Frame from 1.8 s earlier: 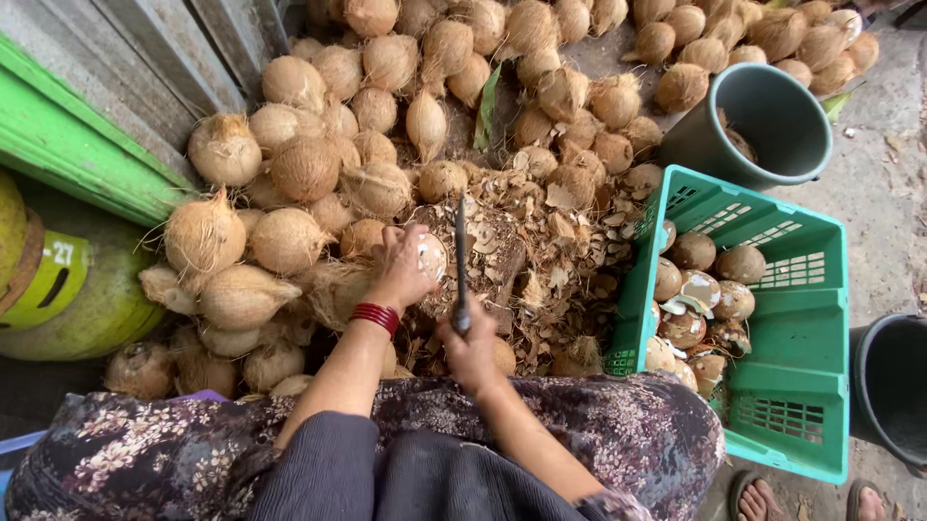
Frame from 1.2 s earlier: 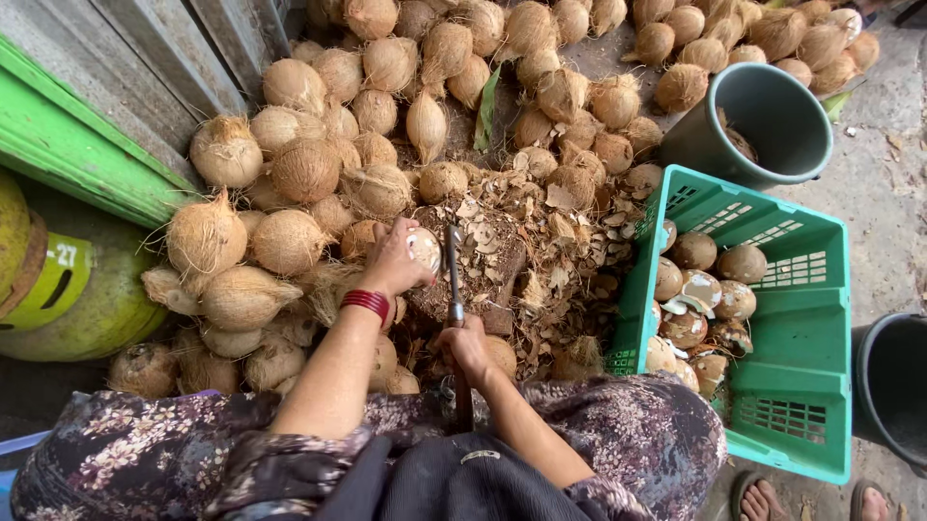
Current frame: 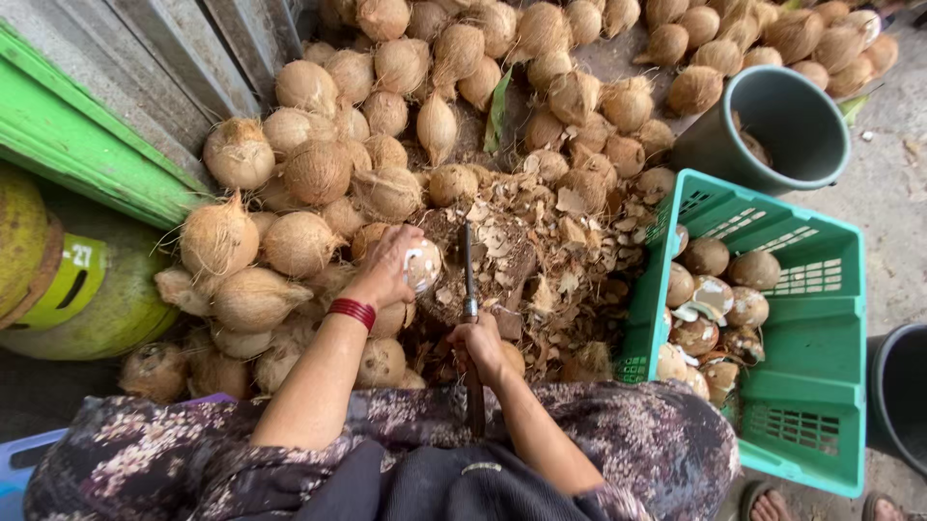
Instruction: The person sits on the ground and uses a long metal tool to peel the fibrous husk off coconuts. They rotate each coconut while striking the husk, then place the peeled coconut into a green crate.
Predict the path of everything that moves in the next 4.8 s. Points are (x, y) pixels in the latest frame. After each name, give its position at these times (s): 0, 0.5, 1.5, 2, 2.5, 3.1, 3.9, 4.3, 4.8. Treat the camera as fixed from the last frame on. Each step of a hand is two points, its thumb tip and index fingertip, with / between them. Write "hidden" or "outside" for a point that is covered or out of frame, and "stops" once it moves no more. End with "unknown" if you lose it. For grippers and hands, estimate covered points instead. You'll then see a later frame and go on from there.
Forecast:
long metal machete: (471, 304) (468, 303) (462, 269) (473, 269) (462, 302) (479, 280) (472, 293) (453, 296) (470, 308)
left hand: (417, 298)/(424, 234) (423, 294)/(423, 235) (429, 289)/(417, 226) (424, 280)/(421, 228) (436, 287)/(423, 226) (434, 287)/(428, 227) (429, 288)/(423, 227) (430, 295)/(419, 226) (433, 285)/(432, 228)
right hand: (447, 330)/(446, 328) (448, 333)/(454, 324) (454, 323)/(459, 323) (454, 324)/(465, 326) (449, 333)/(455, 325) (462, 319)/(472, 318) (455, 321)/(461, 315) (440, 328)/(444, 317) (444, 334)/(455, 329)

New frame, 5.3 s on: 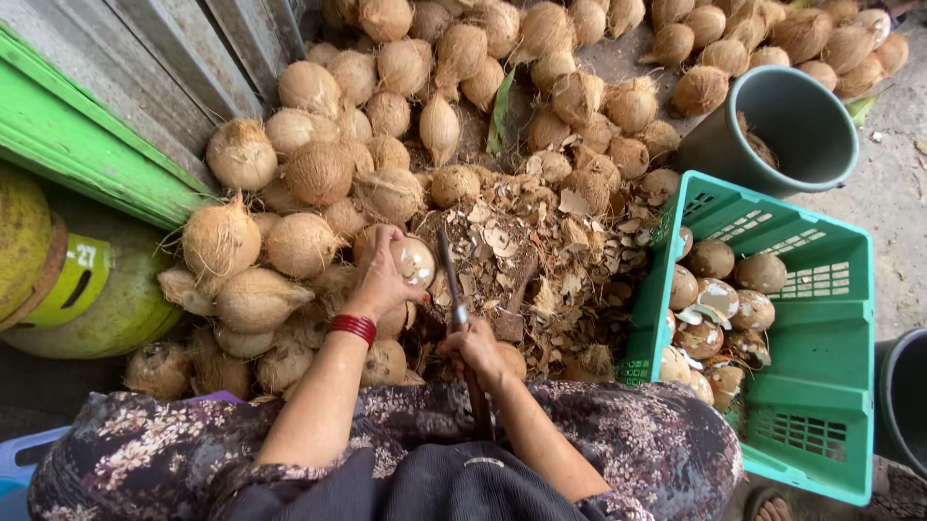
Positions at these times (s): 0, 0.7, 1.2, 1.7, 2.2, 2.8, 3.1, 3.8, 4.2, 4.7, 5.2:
long metal machete: (459, 311) (462, 299) (463, 287) (454, 299) (459, 293) (447, 306) (451, 313) (449, 313) (459, 310) (446, 308) (455, 288)

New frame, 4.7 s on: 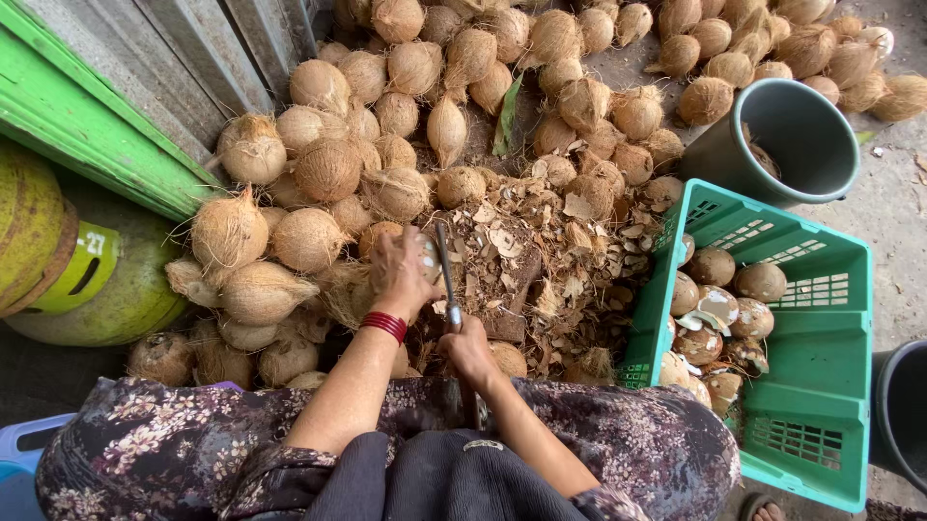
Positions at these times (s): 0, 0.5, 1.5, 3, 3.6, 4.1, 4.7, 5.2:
long metal machete: (453, 308) (463, 288) (469, 293) (482, 281) (452, 310) stops
right hand: (443, 346)/(448, 337) (451, 330)/(458, 329) (458, 333)/(463, 329) (455, 328)/(466, 323) (431, 338)/(439, 331) (442, 343)/(449, 338) stops

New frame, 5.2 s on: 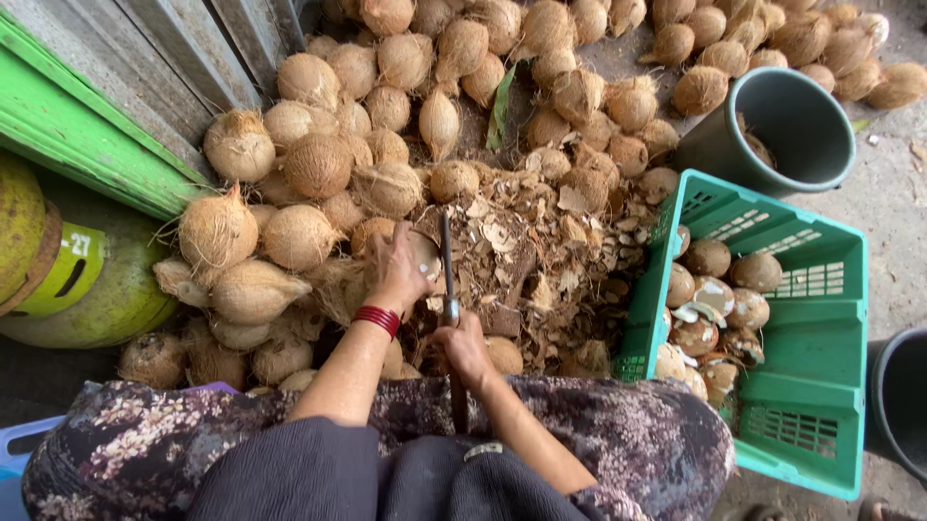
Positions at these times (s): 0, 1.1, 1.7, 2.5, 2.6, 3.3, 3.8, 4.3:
partly peeled coconut: (416, 259) (410, 260) (398, 248) (406, 261) (406, 252) (407, 253) (406, 256) (409, 269)
long metal machete: (450, 304) (464, 292) (472, 300) (455, 303) (459, 284) (445, 305) (446, 310) (442, 313)
left hand: (438, 287)/(409, 223) (432, 289)/(406, 223) (412, 282)/(390, 218) (421, 294)/(412, 229) (422, 290)/(409, 227) (419, 292)/(406, 225) (420, 293)/(406, 222) (416, 300)/(404, 225)
right hand: (433, 337)/(439, 332) (445, 327)/(455, 323) (454, 331)/(459, 324) (438, 335)/(447, 330) (441, 329)/(446, 325) (425, 334)/(431, 326) (429, 339)/(433, 333) (436, 335)/(438, 327)

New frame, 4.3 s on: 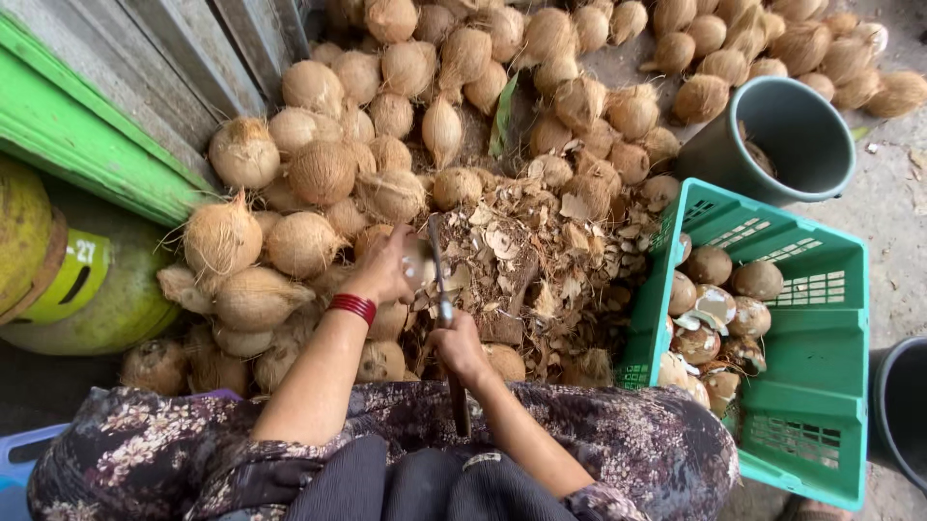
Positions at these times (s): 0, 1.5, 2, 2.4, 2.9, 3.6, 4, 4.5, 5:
long metal machete: (445, 307) (452, 302) (464, 277) (459, 303) (456, 297) (466, 282) (457, 293) (452, 295) (451, 302)
left hand: (418, 292)/(407, 217) (422, 286)/(412, 219) (426, 287)/(420, 221) (432, 276)/(411, 217) (422, 288)/(410, 216) (426, 291)/(418, 225) (410, 287)/(419, 228) (416, 292)/(419, 227) (413, 293)/(426, 233)

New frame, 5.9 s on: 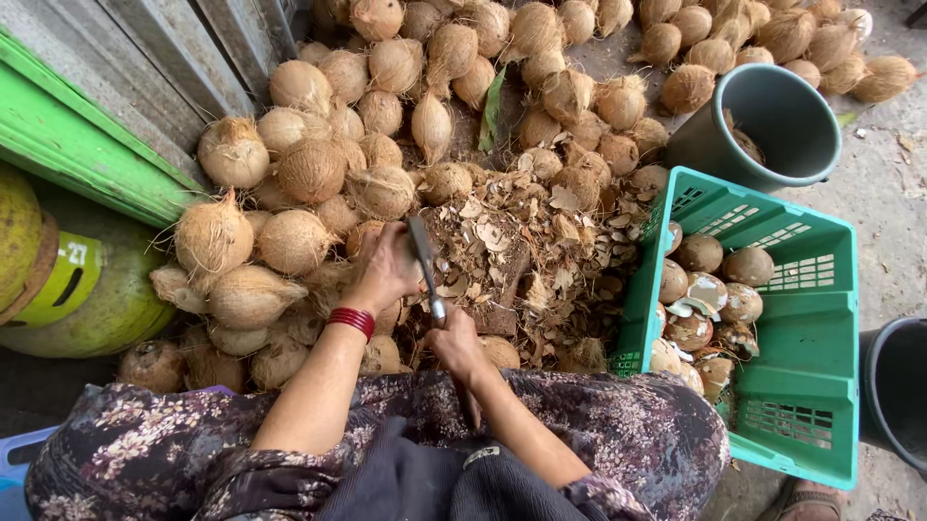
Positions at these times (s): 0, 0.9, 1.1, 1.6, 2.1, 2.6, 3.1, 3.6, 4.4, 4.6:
long metal machete: (436, 305) (452, 310) (452, 305) (457, 305) (456, 299) (458, 299) (435, 311) (452, 308) (443, 305) (456, 301)
left hand: (431, 282)/(417, 229) (422, 291)/(416, 237) (423, 293)/(408, 235) (427, 289)/(409, 233) (423, 290)/(402, 233) (428, 289)/(405, 232) (433, 294)/(400, 235) (424, 289)/(393, 231) (425, 293)/(400, 232) (422, 288)/(403, 233)
right hand: (438, 337)/(435, 316) (433, 340)/(446, 335) (439, 337)/(448, 332) (442, 337)/(450, 331) (436, 333)/(444, 331) (431, 333)/(439, 331) (435, 333)/(441, 329) (432, 346)/(439, 335) (438, 333)/(444, 325) (442, 332)/(450, 329)

